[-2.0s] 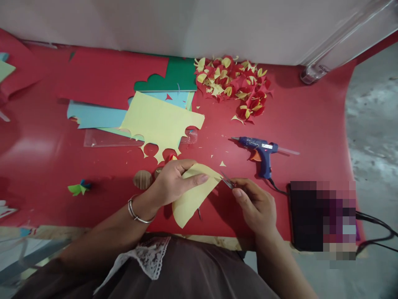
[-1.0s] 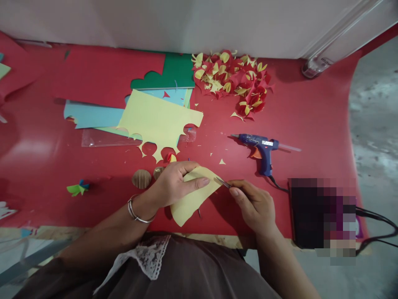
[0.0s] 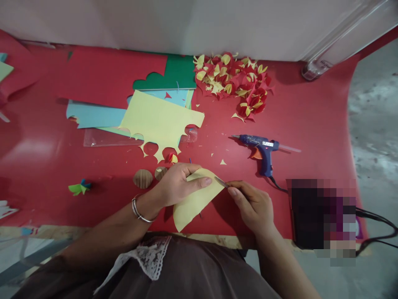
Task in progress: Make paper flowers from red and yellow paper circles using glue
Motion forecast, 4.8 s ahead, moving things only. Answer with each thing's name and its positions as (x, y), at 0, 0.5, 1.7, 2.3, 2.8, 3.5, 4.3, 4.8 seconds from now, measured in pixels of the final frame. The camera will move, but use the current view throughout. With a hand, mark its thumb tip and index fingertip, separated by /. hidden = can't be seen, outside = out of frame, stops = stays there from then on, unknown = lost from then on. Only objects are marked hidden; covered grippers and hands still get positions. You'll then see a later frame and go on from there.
small yellow paper sheet: (195, 199) (195, 200) (195, 204) (195, 208) (195, 210) (194, 214) (175, 207) (172, 213)
black thread snips: (226, 185) (226, 185) (224, 187) (223, 188) (222, 189) (221, 191) (234, 189) (240, 181)
thin yellow paper strip: hidden hidden hidden hidden (216, 185) (215, 187) (181, 177) (181, 183)
left hand: (215, 180)/(206, 186) (216, 182)/(212, 186) (221, 188)/(216, 191) (223, 198)/(218, 197) (223, 198)/(220, 201) (225, 203)/(219, 203) (196, 189)/(190, 193) (197, 185)/(179, 196)
right hand: (228, 186)/(223, 189) (228, 186)/(223, 189) (226, 187)/(221, 191) (226, 189)/(220, 192) (224, 190)/(219, 193) (222, 192)/(218, 194) (226, 190)/(226, 186) (235, 184)/(239, 176)

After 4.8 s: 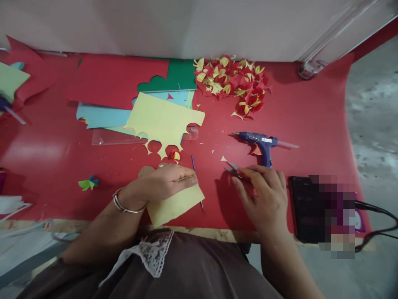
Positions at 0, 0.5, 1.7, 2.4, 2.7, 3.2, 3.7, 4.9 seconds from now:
small yellow paper sheet: (175, 203) (175, 213) (177, 202) stops
black thread snips: (239, 174) (257, 182) stops
thin yellow paper strip: (183, 178) hidden (206, 166) (207, 170) (209, 168) (208, 168) (208, 168) (188, 147)
left hand: (199, 179)/(182, 189) (191, 188)/(185, 193) (214, 170)/(206, 167) (213, 174)/(204, 171) (212, 176)/(202, 169) (210, 174)/(200, 170) (208, 174)/(200, 172) (191, 151)/(186, 142)
right hand: (235, 178)/(238, 170) (195, 186)/(191, 188) (208, 170)/(206, 169) (210, 169)/(211, 167) (210, 168)/(213, 165) (210, 168)/(213, 164) (209, 169)/(213, 163) (217, 165)/(217, 163)

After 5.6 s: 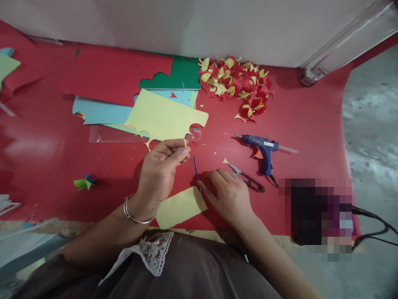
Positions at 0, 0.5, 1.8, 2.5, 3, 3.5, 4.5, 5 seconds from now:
thin yellow paper strip: (186, 144) (204, 161) (209, 189) (206, 177) (211, 186) (211, 186) stops
thin blue paintbrush: (198, 178) (214, 179) (225, 191) (236, 172) (239, 184) stops
left hand: (190, 148)/(186, 143) (207, 165)/(203, 161) (220, 184)/(209, 184) (210, 168)/(207, 165) (217, 181)/(214, 179) (216, 176)/(215, 180) (214, 179)/(223, 178) (216, 175)/(217, 174)
right hand: (202, 179)/(206, 183) (218, 178)/(219, 185) (223, 188)/(222, 193) (238, 185)/(240, 194) (234, 180)/(229, 191) (233, 180)/(228, 192) (236, 180)/(231, 196) (236, 178)/(231, 194)

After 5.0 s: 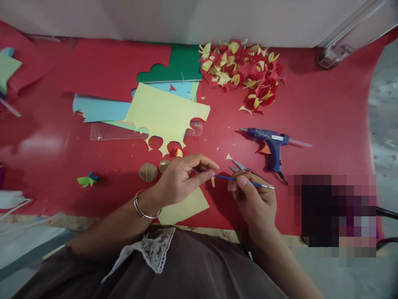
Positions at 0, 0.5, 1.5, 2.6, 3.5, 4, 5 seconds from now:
thin yellow paper strip: (213, 181) (214, 179) hidden (194, 122) (216, 161) (215, 164) (216, 160)
thin blue paintbrush: (243, 182) (248, 180) (256, 123) (257, 131) (197, 187) stops
left hand: (217, 173)/(218, 171) (218, 172)/(216, 171) (219, 132)/(212, 118) (198, 125)/(187, 112) (220, 165)/(212, 149) stops
right hand: (238, 175)/(233, 192) (241, 171)/(234, 184) (240, 122)/(235, 137) (252, 126)/(247, 145) (221, 164)/(216, 163) (220, 163)/(218, 166) (220, 162)/(218, 163)

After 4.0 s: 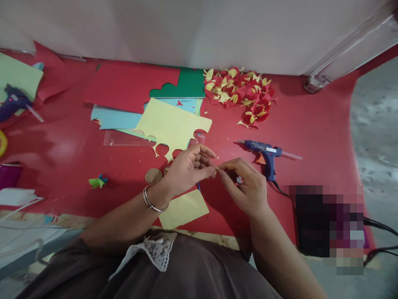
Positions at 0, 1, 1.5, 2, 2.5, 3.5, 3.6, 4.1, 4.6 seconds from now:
thin yellow paper strip: (216, 170) (217, 167) (218, 169) (217, 170) (221, 170) (217, 175) (214, 175) (191, 141) (199, 152)
thin blue paintbrush: (200, 188) (200, 188) (200, 188) (200, 188) (200, 188) (200, 188) (200, 188) (198, 171) (220, 170)
left hand: (219, 171)/(214, 159) (219, 172)/(213, 159) (221, 174)/(215, 162) (219, 174)/(212, 161) (224, 179)/(213, 166) (225, 176)/(214, 162) (221, 173)/(211, 159) (197, 145)/(193, 139) (203, 151)/(200, 147)
right hand: (221, 170)/(219, 173) (221, 169)/(219, 170) (220, 170)/(218, 173) (217, 172)/(216, 170) (222, 170)/(220, 171) (220, 169)/(218, 171) (220, 168)/(217, 168) (202, 177)/(203, 179) (226, 173)/(226, 177)

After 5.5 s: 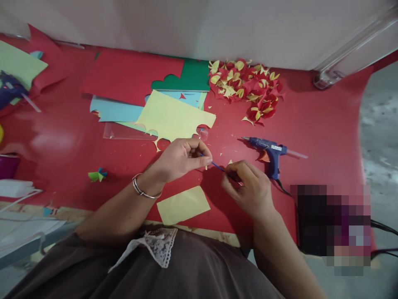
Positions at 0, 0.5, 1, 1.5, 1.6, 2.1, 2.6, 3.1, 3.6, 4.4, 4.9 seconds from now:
thin yellow paper strip: (206, 167) (205, 168) (215, 177) (211, 182) (211, 183) (220, 174) (216, 177) (209, 174) (210, 177) (214, 172) (222, 155)
thin blue paintbrush: (224, 170) (225, 167) (244, 169) (242, 170) (242, 170) (244, 169) (243, 170) (219, 171) (216, 174) (235, 170) (238, 170)
left hand: (214, 161)/(208, 161) (213, 160)/(213, 147) (225, 177)/(226, 124) (224, 181)/(228, 129) (224, 181)/(229, 132) (223, 183)/(225, 145) (223, 175)/(222, 151) (216, 171)/(215, 166) (220, 174)/(211, 172) (221, 167)/(220, 147) (221, 158)/(217, 143)
right hand: (227, 171)/(226, 176) (229, 172)/(229, 175) (221, 173)/(220, 172) (221, 176)/(220, 180) (221, 176)/(222, 181) (223, 173)/(223, 178) (225, 171)/(223, 175) (217, 175)/(225, 189) (215, 177)/(219, 189) (221, 172)/(217, 177) (218, 172)/(218, 176)

